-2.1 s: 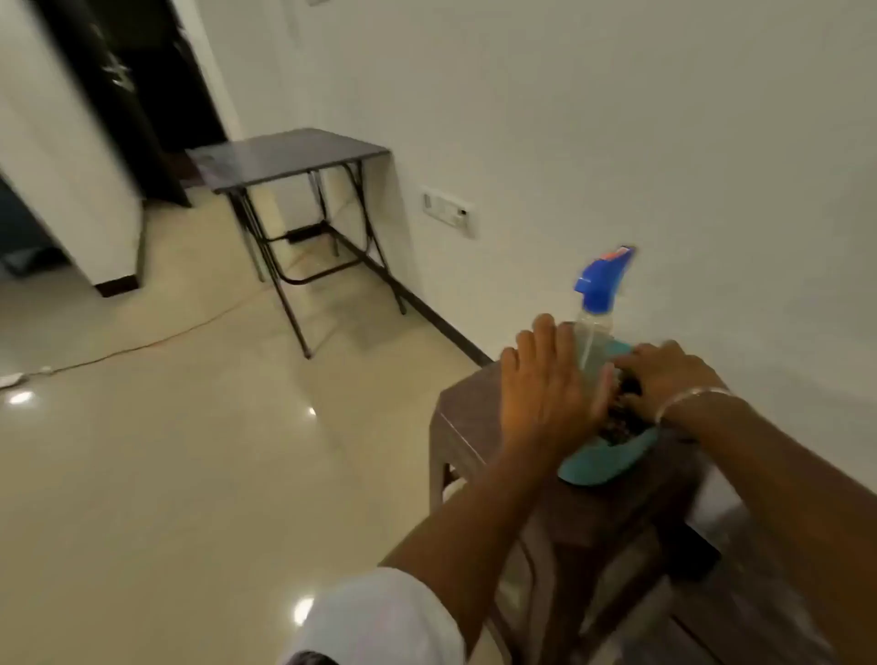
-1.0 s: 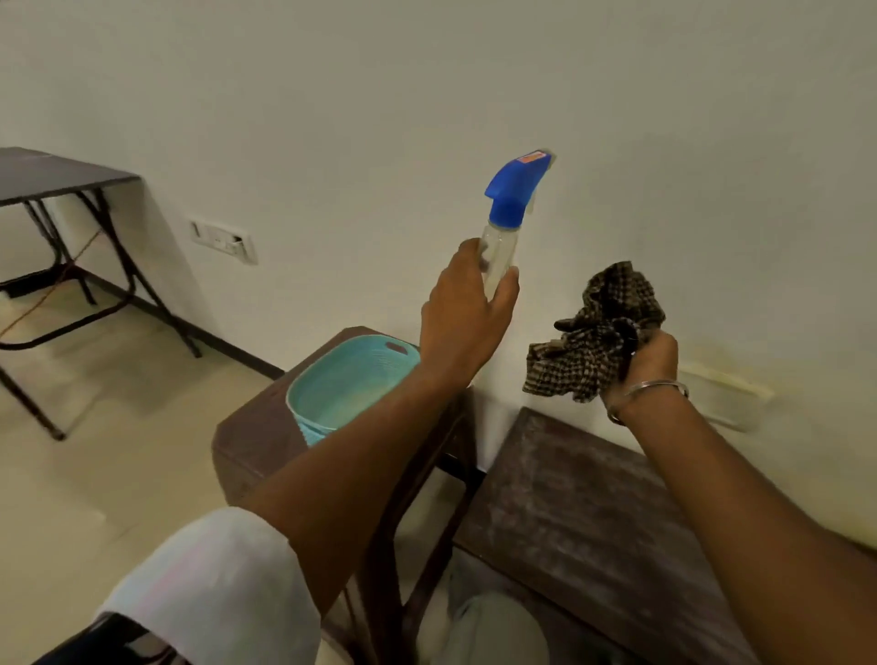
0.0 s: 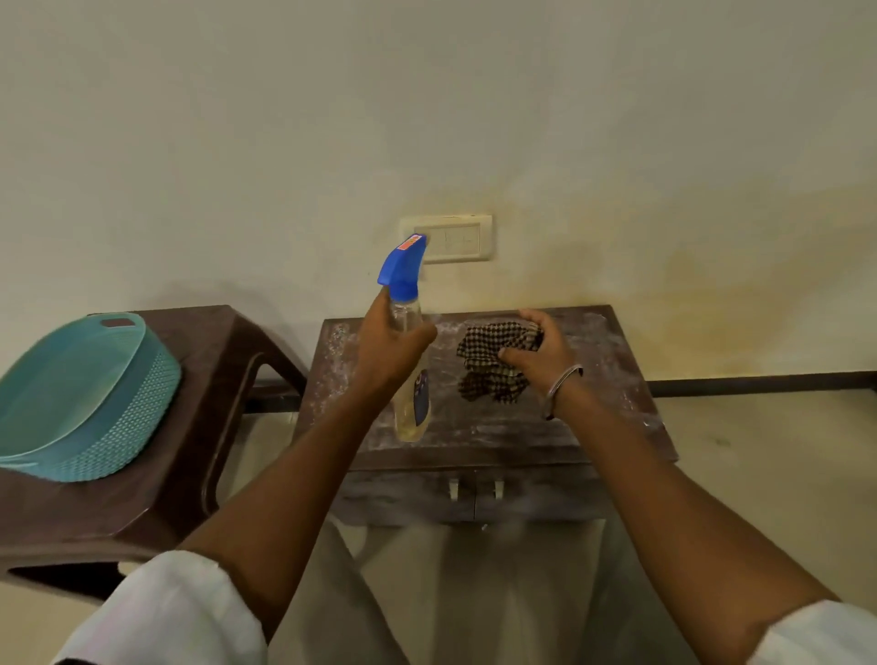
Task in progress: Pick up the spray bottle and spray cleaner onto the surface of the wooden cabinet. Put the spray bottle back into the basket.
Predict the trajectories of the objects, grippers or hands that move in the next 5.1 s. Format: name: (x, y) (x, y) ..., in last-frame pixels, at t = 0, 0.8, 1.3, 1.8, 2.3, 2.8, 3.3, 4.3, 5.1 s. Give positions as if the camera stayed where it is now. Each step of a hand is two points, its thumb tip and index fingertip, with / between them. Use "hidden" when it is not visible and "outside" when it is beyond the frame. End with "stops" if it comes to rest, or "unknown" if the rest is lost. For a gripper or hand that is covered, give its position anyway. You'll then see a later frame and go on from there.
clear spray bottle with blue nozzle: (408, 346) (405, 398) (391, 389) (406, 363) (393, 362) (390, 363) (314, 370) outside (22, 374)
black and tan checkered rag: (496, 359) (502, 368) (502, 367) (499, 367) (495, 369) (483, 373) (451, 372) (101, 330) (288, 359)
left hand: (432, 326)/(424, 291) (469, 370)/(455, 361) (452, 392)/(434, 368) (442, 394)/(421, 367) (427, 389)/(400, 366) (421, 390)/(392, 368) (375, 333)/(345, 322) outside outside
right hand: (500, 353)/(516, 318) (506, 374)/(508, 352) (507, 375)/(509, 351) (505, 376)/(507, 349) (501, 378)/(505, 350) (489, 383)/(491, 356) (459, 374)/(457, 356) (95, 312)/(108, 304) (285, 344)/(294, 339)

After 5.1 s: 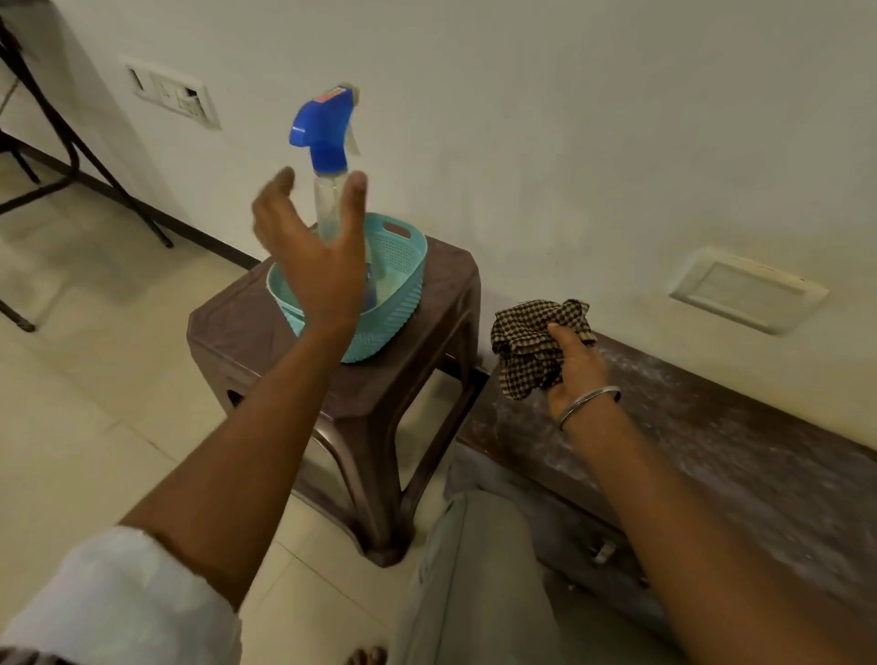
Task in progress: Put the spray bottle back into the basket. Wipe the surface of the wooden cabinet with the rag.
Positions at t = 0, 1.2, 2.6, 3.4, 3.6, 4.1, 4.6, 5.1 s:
black and tan checkered rag: (534, 343) (496, 389) (532, 319) (490, 451) (501, 456) (518, 453) (527, 438) (540, 395)
left hand: (355, 179)/(307, 176) (469, 379)/(483, 382) (484, 386)/(481, 369) (489, 407)/(493, 391) (494, 406)/(499, 393) (510, 403)/(509, 384) (516, 411)/(513, 381) (517, 415)/(515, 378)
right hand: (543, 328)/(547, 325) (514, 402)/(507, 369) (546, 326)/(543, 311) (486, 448)/(491, 443) (504, 452)/(500, 444) (510, 464)/(528, 430) (550, 457)/(539, 427) (561, 408)/(553, 385)

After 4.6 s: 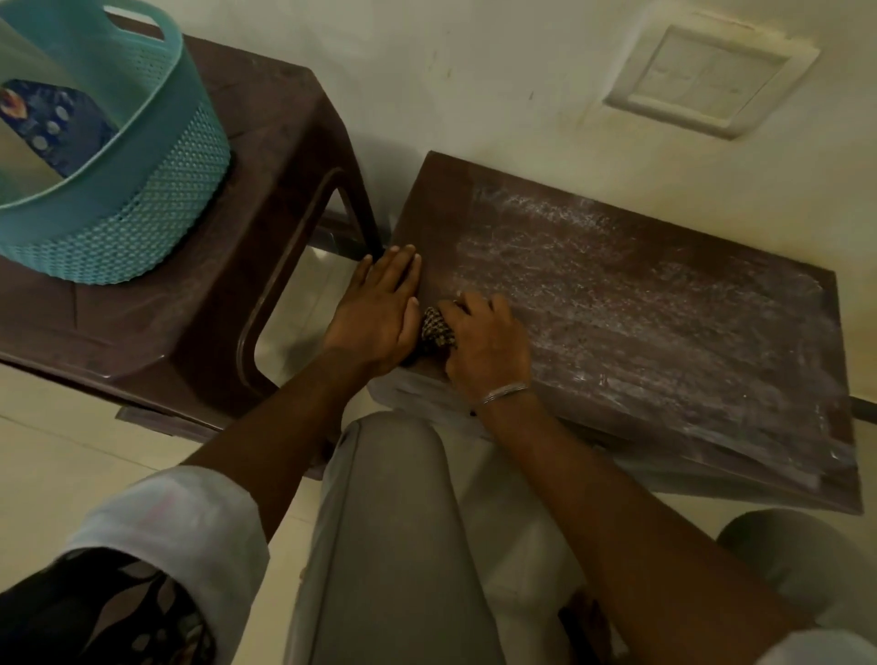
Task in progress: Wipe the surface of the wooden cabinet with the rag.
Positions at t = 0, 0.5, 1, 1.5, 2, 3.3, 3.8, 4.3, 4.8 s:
black and tan checkered rag: (436, 329) (446, 271) (439, 289) (449, 254) (461, 192) (480, 173) (485, 206) (489, 193) (486, 201)
right hand: (466, 347)/(449, 312) (474, 283)/(462, 256) (471, 296)/(455, 270) (479, 259)/(465, 234) (482, 206)/(482, 186) (501, 180)/(508, 163) (505, 213)/(504, 194) (504, 200)/(509, 192) (500, 213)/(505, 197)

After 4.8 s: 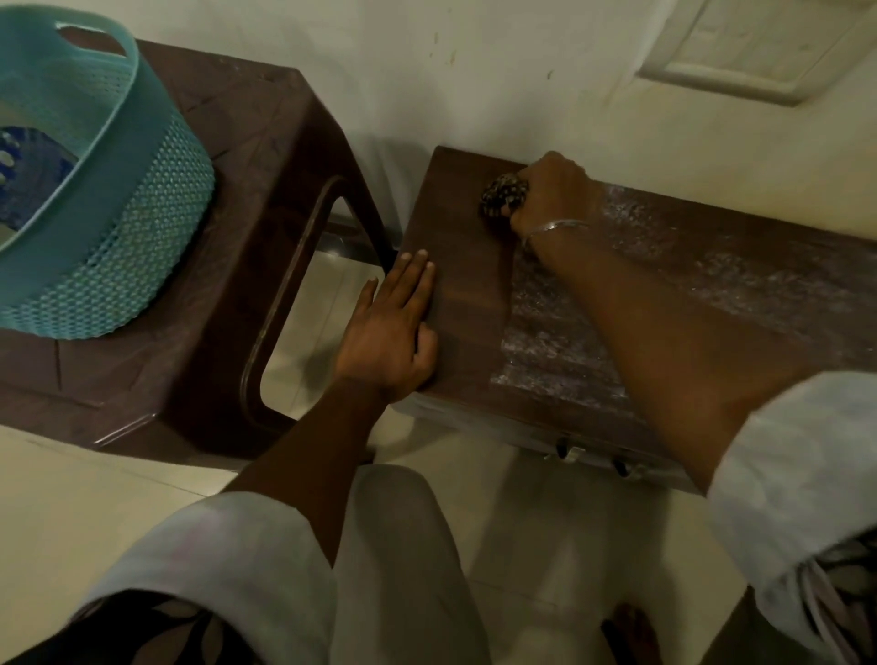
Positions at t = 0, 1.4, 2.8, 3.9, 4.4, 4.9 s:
black and tan checkered rag: (503, 199) (498, 234) (495, 291) (475, 358) (471, 356) (488, 382)
left hand: (430, 322)/(427, 263) (438, 315)/(423, 262) (439, 313)/(425, 263) (436, 311)/(425, 261) (442, 315)/(429, 266) (452, 326)/(441, 273)
right hand: (519, 211)/(524, 192) (505, 245)/(515, 222) (521, 304)/(516, 277) (505, 370)/(498, 336) (498, 369)/(492, 339) (520, 394)/(512, 362)

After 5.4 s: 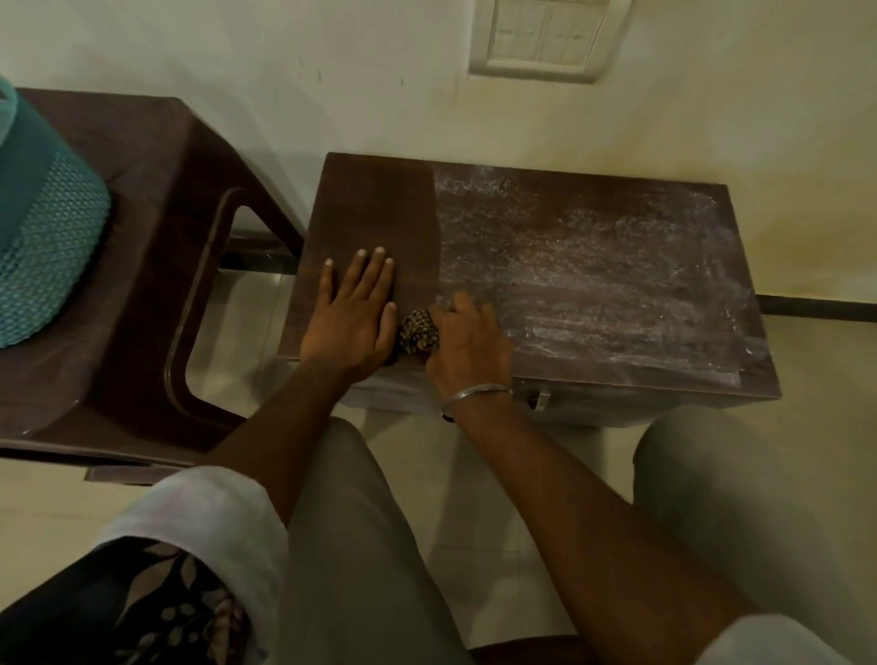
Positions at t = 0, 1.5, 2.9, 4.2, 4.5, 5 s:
black and tan checkered rag: (418, 332) (426, 277) (421, 219) (430, 177) (437, 172) (437, 176)
right hand: (447, 342)/(434, 311) (453, 282)/(440, 258) (442, 232)/(439, 206) (455, 188)/(453, 172) stops

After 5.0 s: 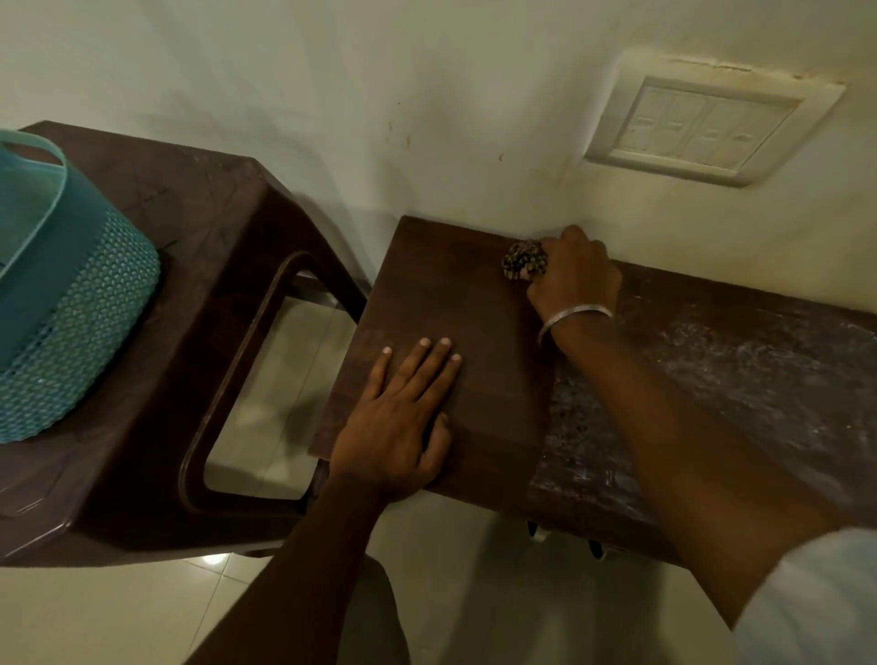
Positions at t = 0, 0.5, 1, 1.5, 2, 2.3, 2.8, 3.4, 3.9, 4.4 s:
black and tan checkered rag: (523, 261) (530, 249) (525, 273) (527, 286) (528, 282) (520, 314) (533, 309) (536, 351) (536, 355) (555, 347)
right hand: (547, 273)/(548, 253) (551, 266)/(553, 244) (546, 286)/(547, 265) (542, 299)/(543, 274) (541, 297)/(545, 274) (541, 328)/(542, 299) (552, 330)/(553, 290) (570, 372)/(560, 320) (571, 376)/(560, 326) (588, 373)/(578, 328)

